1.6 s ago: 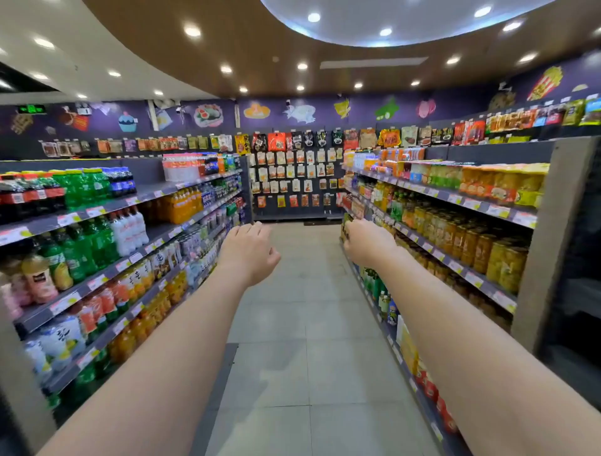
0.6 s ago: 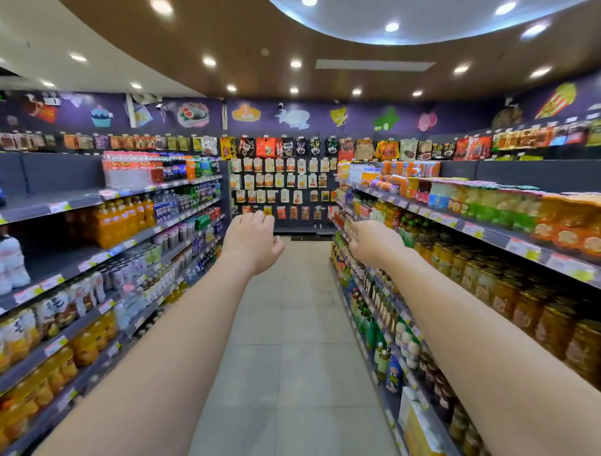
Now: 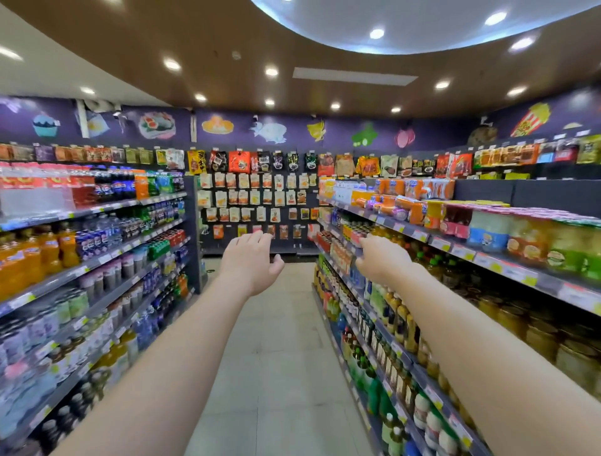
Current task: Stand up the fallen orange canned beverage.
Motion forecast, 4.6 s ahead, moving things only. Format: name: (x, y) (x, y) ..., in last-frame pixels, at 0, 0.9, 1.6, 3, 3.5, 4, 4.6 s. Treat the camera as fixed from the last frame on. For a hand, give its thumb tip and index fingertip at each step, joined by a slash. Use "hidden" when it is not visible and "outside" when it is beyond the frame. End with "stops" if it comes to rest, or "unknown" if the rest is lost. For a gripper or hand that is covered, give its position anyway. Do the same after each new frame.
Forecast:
left hand: (278, 253)/(267, 236) (299, 219)/(295, 215) (315, 213)/(314, 211) (355, 204)/(356, 199) (359, 204)/(361, 198) (363, 199)/(365, 193) (367, 197)/(370, 193)
right hand: (360, 254)/(363, 250) (337, 217)/(340, 215) (346, 207)/(350, 206) (363, 210)/(369, 201) (367, 200)/(377, 198) (372, 199)/(385, 198) (373, 199)/(383, 200)

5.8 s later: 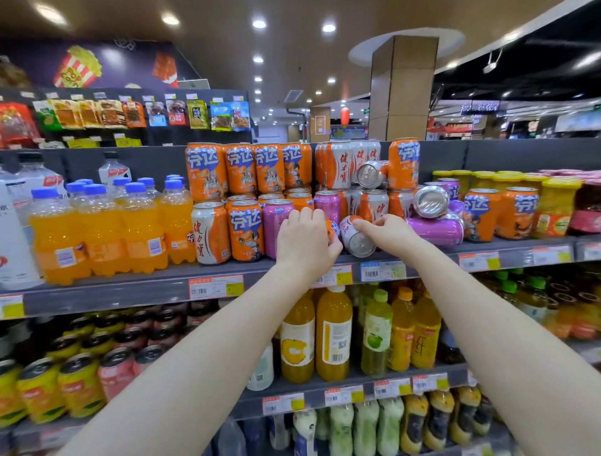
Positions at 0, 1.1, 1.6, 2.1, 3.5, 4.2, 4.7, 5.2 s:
orange Fanta can: (330, 232) (329, 217) (318, 221) hidden (321, 229) stops
orange and white can: (357, 236) (362, 237) (360, 229) (364, 219) (354, 223) (354, 215) stops
left hand: (335, 234)/(319, 223) (341, 228)/(316, 201) (338, 224)/(301, 201) (351, 236)/(338, 194) (347, 209)/(348, 192) (412, 211)/(406, 195) (445, 197)/(429, 180) (452, 193)/(426, 193)
right hand: (353, 218)/(370, 229) (355, 243)/(351, 213) (355, 225)/(359, 211) (360, 195)/(361, 200) (354, 238)/(358, 212) (439, 206)/(436, 201) (451, 199)/(445, 193) (445, 203)/(444, 187)

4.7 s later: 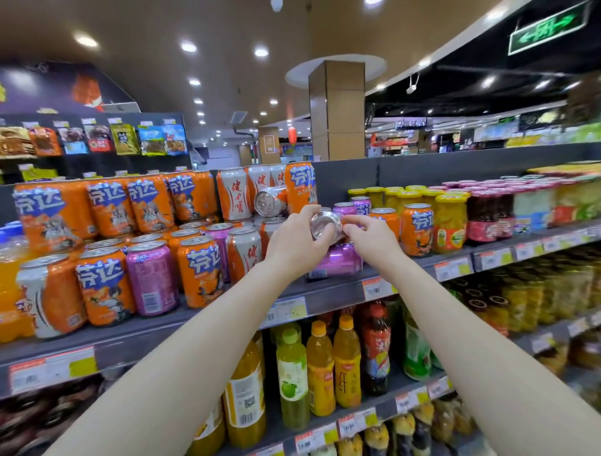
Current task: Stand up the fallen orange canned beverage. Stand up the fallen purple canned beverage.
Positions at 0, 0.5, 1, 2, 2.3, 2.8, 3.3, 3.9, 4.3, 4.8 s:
orange and white can: (326, 227) (335, 226) (331, 218) (291, 254) (292, 256) (314, 263) stops
purple can: (336, 260) (336, 260) (336, 260) (336, 260) (334, 262) (357, 256) (355, 237) (335, 248) (327, 249) (323, 249)
left hand: (334, 223)/(321, 205) (343, 218)/(321, 219) (330, 232)/(306, 222) (296, 266)/(268, 252) (291, 268)/(270, 259) (346, 266)/(338, 238) (344, 249)/(327, 217) (330, 236)/(306, 216) (324, 236)/(301, 218) (313, 235)/(298, 216)
right hand: (345, 223)/(342, 216) (342, 228)/(342, 210) (332, 229)/(343, 205) (288, 255)/(294, 229) (327, 256)/(320, 234) (345, 268)/(349, 242) (346, 239)/(353, 215) (333, 248)/(326, 226) (329, 247)/(326, 225) (311, 255)/(312, 235)

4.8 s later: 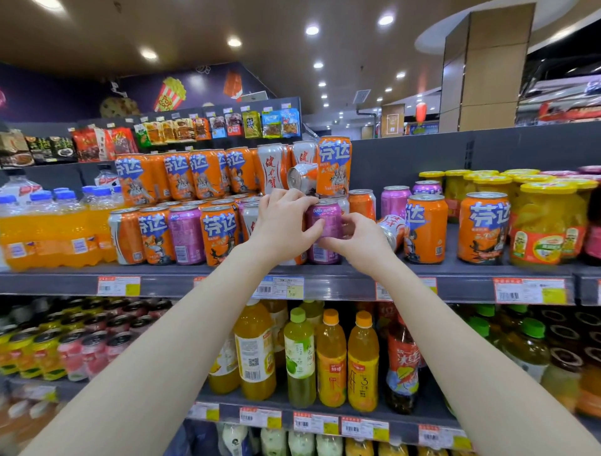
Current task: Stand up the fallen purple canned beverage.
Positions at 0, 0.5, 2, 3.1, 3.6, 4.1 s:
orange and white can: (392, 231) (392, 231) (391, 229) (376, 228) (367, 231) (367, 236)
left hand: (323, 216)/(316, 195) (318, 216)/(317, 196) (400, 224)/(380, 223) (379, 236)/(369, 233) (365, 248)/(357, 244) (295, 177)/(285, 170)
right hand: (317, 236)/(332, 217) (311, 239)/(335, 218) (415, 239)/(448, 221) (387, 236)/(391, 231) (372, 238)/(388, 218) (354, 182)/(372, 163)

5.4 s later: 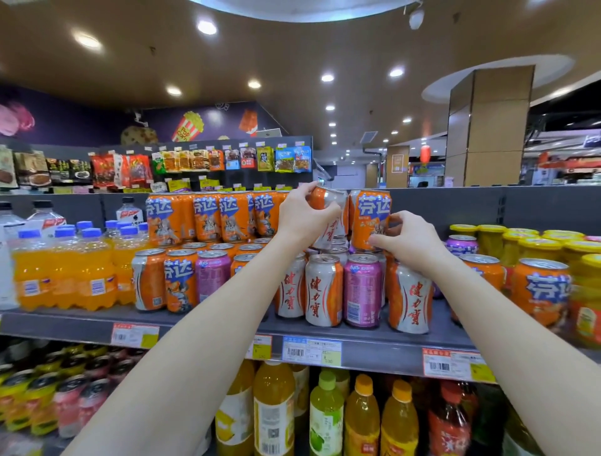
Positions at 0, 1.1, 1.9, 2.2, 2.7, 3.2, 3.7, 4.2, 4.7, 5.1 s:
orange Fanta can: (480, 277) (480, 277) (480, 277) (480, 277) (492, 296) (472, 294) (496, 300) (542, 311) stops
orange Fanta can: (540, 293) (540, 293) (540, 293) (540, 293) (535, 300) (489, 299) (477, 292) (488, 296) (489, 294) (487, 299)
purple can: hidden hidden hidden hidden (495, 291) hidden hidden hidden hidden (482, 283)
left hand: (336, 201)/(315, 178) (344, 217)/(321, 190) (449, 235)/(449, 221) (485, 257)/(468, 236) (507, 280)/(475, 252) (465, 276)/(442, 249) (481, 287)/(452, 247) (513, 287)/(496, 254) (509, 287)/(501, 258) (505, 291)/(502, 263)
right hand: (368, 235)/(384, 218) (368, 238)/(381, 216) (480, 242)/(466, 236) (490, 251)/(479, 253) (525, 295)/(491, 263) (474, 284)/(451, 250) (489, 291)/(473, 248) (490, 283)/(470, 266) (485, 273)/(471, 267) (465, 277)/(470, 289)

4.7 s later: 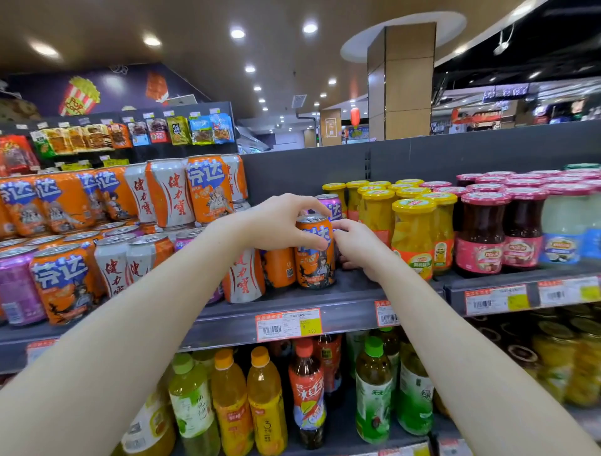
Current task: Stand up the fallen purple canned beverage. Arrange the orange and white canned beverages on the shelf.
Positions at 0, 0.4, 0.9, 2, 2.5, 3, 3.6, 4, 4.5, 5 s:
orange Fanta can: (315, 251) (305, 257) (290, 259) (296, 260) (296, 262) (296, 259) (300, 256) (299, 254) (297, 254) (277, 259)
purple can: hidden (332, 239) (320, 249) (336, 214) (326, 234) (334, 245) (342, 247) (340, 240) (335, 235) (335, 235)
left hand: (330, 242)/(332, 213) (321, 247)/(325, 218) (294, 249)/(302, 219) (308, 252)/(316, 219) (309, 253)/(317, 218) (310, 251)/(310, 210) (315, 243)/(309, 209) (276, 228)/(267, 201) (248, 265)/(220, 227) (234, 271)/(218, 243)
right hand: (332, 229)/(325, 224) (313, 235)/(324, 246) (316, 223)/(332, 241) (320, 232)/(334, 225) (308, 255)/(337, 225) (316, 268)/(345, 238) (324, 268)/(356, 241) (333, 252)/(359, 231) (282, 264)/(312, 237) (266, 270)/(295, 234)

